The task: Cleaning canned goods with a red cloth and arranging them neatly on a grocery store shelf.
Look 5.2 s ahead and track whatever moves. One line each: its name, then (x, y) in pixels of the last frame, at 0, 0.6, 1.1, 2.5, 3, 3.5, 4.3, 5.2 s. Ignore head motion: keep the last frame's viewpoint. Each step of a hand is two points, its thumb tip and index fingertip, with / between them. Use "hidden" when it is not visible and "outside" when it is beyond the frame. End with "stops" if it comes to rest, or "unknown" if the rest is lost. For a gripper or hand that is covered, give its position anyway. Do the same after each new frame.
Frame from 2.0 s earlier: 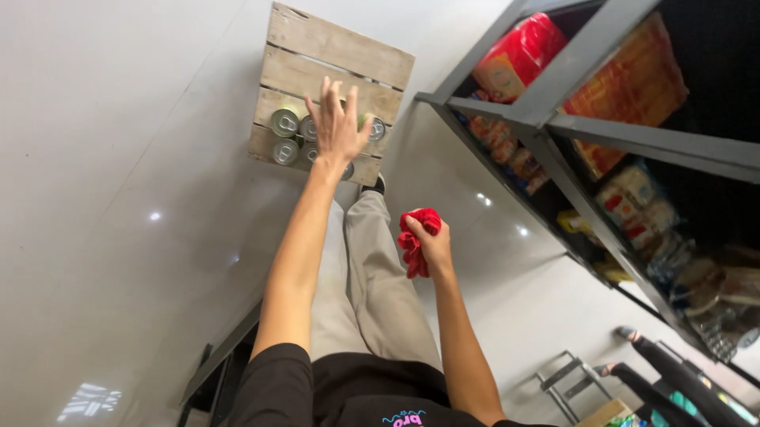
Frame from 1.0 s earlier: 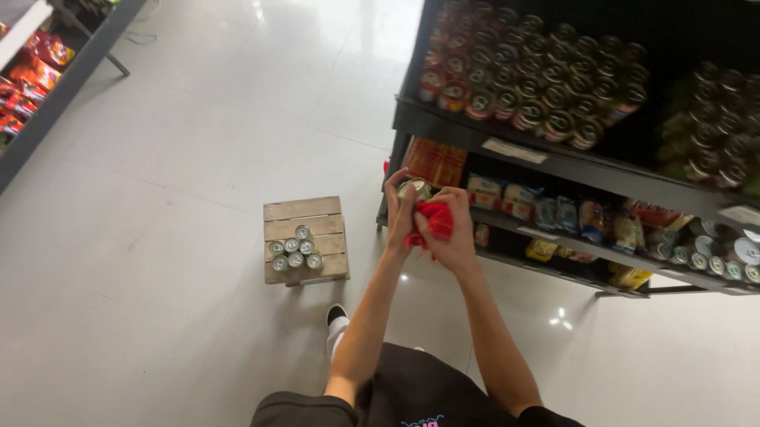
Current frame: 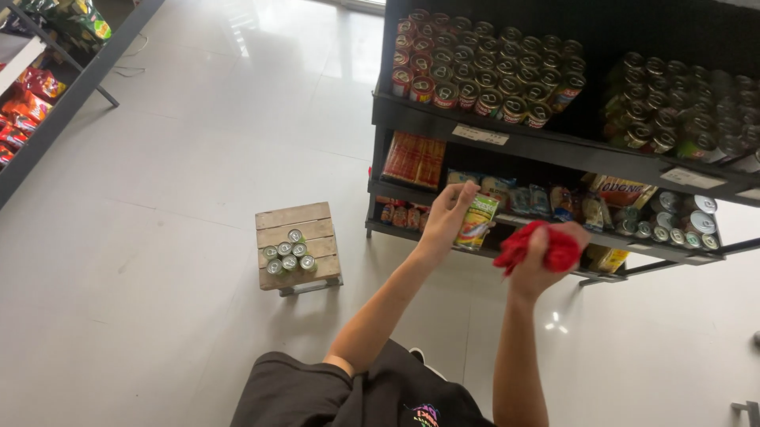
red cloth: (537, 249) (506, 251) (500, 261) (509, 288) (575, 316) (656, 389) (625, 350) (568, 322)
green-labelled can: (476, 222) (505, 227) hidden (514, 263) (582, 297) (596, 374) (563, 338) (589, 298)
left hand: (478, 183)/(484, 188) (498, 216)/(502, 234) (497, 225)/(497, 245) (510, 247)/(506, 256) (579, 278)/(584, 292) (648, 350)/(631, 367) (590, 294)/(582, 329) (587, 269)/(598, 300)
right hand: (544, 231)/(554, 230) (494, 230)/(510, 239) (494, 238)/(504, 249) (503, 266)/(514, 275) (575, 292)/(586, 304) (664, 362)/(664, 377) (625, 325)/(630, 339) (566, 298)/(580, 308)

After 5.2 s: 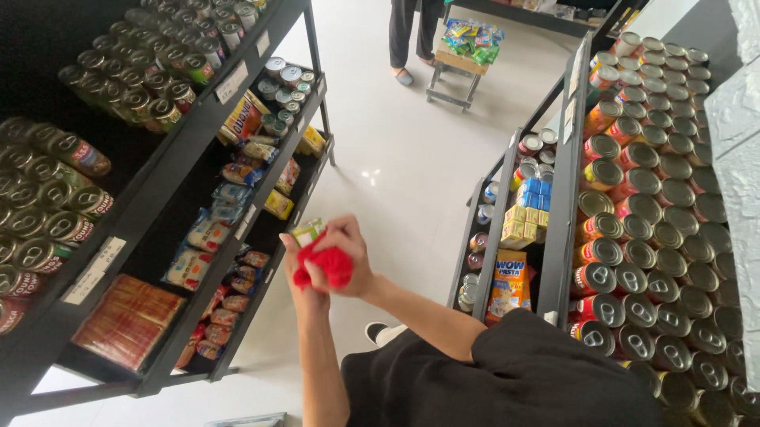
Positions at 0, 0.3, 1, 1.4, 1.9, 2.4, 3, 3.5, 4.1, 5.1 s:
red cloth: (327, 266) (346, 235) (342, 251) (344, 235) (346, 233) (321, 277) (223, 405) (236, 416) (236, 356) outside
green-labelled can: (310, 236) (335, 273) (337, 279) (340, 278) (343, 286) (271, 324) outside outside (247, 406) outside
left hand: (279, 234)/(315, 226) (318, 243)/(334, 250) (309, 244)/(332, 251) (311, 241)/(339, 248) (334, 258)/(342, 260) (338, 293)/(303, 268) (287, 395)/(235, 402) (301, 400)/(252, 422) (306, 356)/(256, 356) outside
right hand: (302, 263)/(316, 250) (325, 232)/(338, 225) (321, 246)/(335, 238) (324, 227)/(339, 226) (326, 229)/(341, 227) (304, 289)/(308, 279) outside/(218, 418) outside (225, 379)/(232, 368) outside

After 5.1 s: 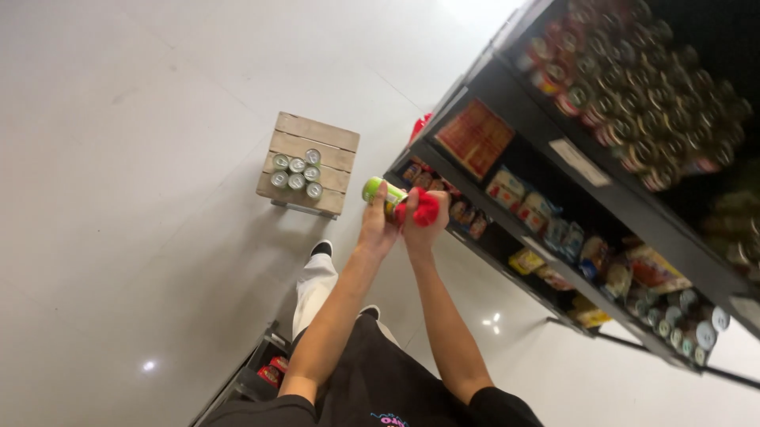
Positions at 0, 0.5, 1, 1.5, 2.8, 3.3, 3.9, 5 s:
red cloth: (420, 209) (359, 150) (326, 149) (393, 193) (647, 391) (728, 372) (694, 392) (754, 363)
green-labelled can: (384, 195) (300, 136) (303, 147) hidden hidden (354, 184) stops
left hand: (382, 185)/(390, 190) (320, 152)/(305, 128) (312, 158)/(308, 141) (317, 148)/(309, 126) (662, 369)/(653, 360) (730, 350)/(729, 325) (669, 367)/(672, 341) (759, 368)/outside
right hand: (413, 189)/(421, 199) (344, 135)/(350, 142) (315, 138)/(324, 143) (386, 182)/(389, 187) (638, 405)/(685, 393) (749, 407)/outside (729, 420)/(739, 362) (759, 362)/(751, 346)

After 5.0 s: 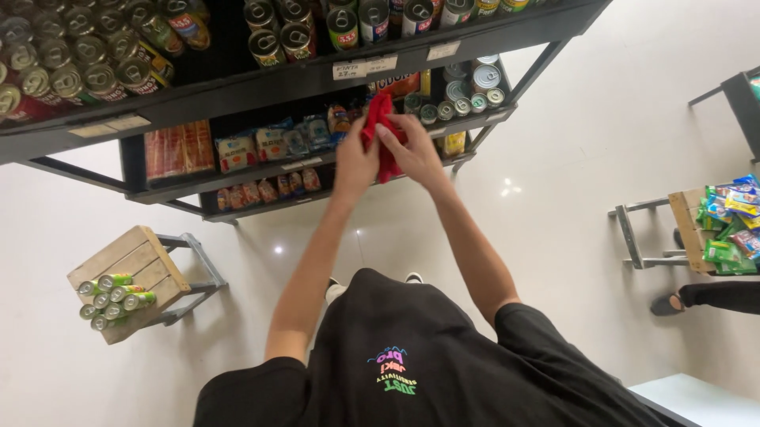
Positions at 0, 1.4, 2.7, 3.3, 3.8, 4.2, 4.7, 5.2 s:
red cloth: (382, 133) (341, 161) (326, 177) (324, 193) (263, 204) (205, 215) (209, 203) (208, 210)
left hand: (378, 136)/(372, 117) (353, 160)/(344, 135) (305, 173)/(309, 165) (327, 201)/(311, 185) (261, 204)/(248, 184) (204, 210)/(196, 190) (202, 197)/(191, 162) (175, 209)/(178, 191)
right hand: (374, 132)/(381, 119) (341, 161)/(340, 149) (323, 207)/(328, 148) (329, 215)/(334, 178) (265, 215)/(255, 178) (197, 230)/(201, 190) (194, 213)/(189, 157) (199, 218)/(190, 166)

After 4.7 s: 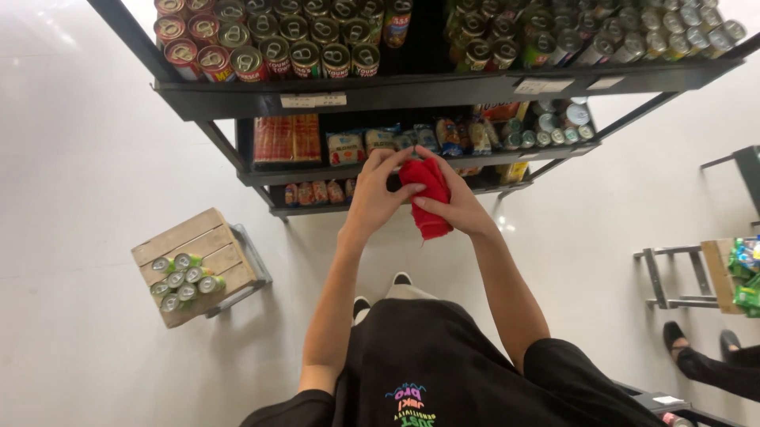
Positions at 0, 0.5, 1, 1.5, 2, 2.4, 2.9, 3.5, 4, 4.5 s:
red cloth: (426, 193) (436, 198) (360, 208) (341, 213) (448, 195) (502, 184) (474, 173) (334, 222) (243, 240) (236, 221)
left hand: (423, 186)/(412, 152) (390, 193)/(387, 177) (282, 249)/(275, 235) (266, 265)/(259, 253) (376, 200)/(375, 187) (452, 173)/(451, 161) (422, 178)/(417, 162) (269, 289)/(250, 279) (154, 319)/(138, 314) (167, 282)/(132, 270)
right hand: (412, 201)/(419, 147) (417, 206)/(421, 155) (330, 229)/(314, 187) (312, 236)/(288, 197) (435, 198)/(443, 152) (504, 183)/(516, 141) (475, 176)/(478, 130) (313, 253)/(283, 220) (201, 261)/(180, 231) (193, 230)/(196, 209)

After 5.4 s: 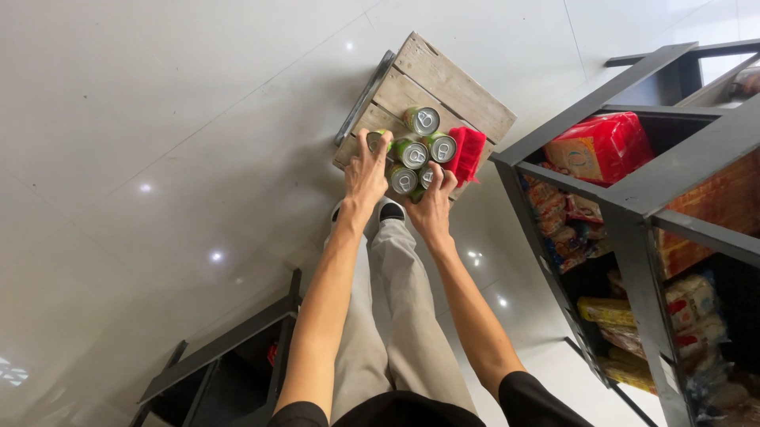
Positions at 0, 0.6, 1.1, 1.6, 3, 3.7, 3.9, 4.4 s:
pair of green-labelled cans: (376, 145) (372, 144) (401, 262) outside outside outside outside outside
pair of green-labelled cans: (425, 183) (428, 188) (549, 276) outside outside outside outside outside
left hand: (377, 173)/(389, 136) (384, 151)/(371, 127) (407, 264)/(397, 228) outside outside outside outside outside
right hand: (409, 201)/(431, 159) (419, 200)/(429, 168) (546, 290)/(590, 276) outside outside outside outside outside

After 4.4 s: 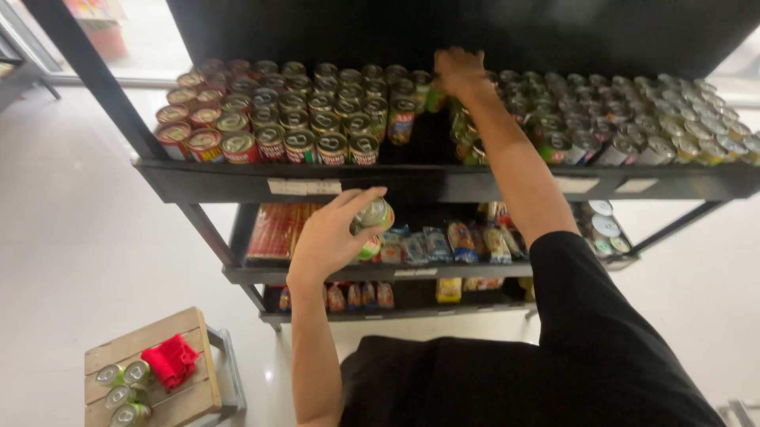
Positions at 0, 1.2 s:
pair of green-labelled cans: (372, 224) (423, 137)
left hand: (379, 232)/(382, 190) (429, 145)/(443, 87)
right hand: (436, 84)/(442, 75) (470, 116)/(437, 86)

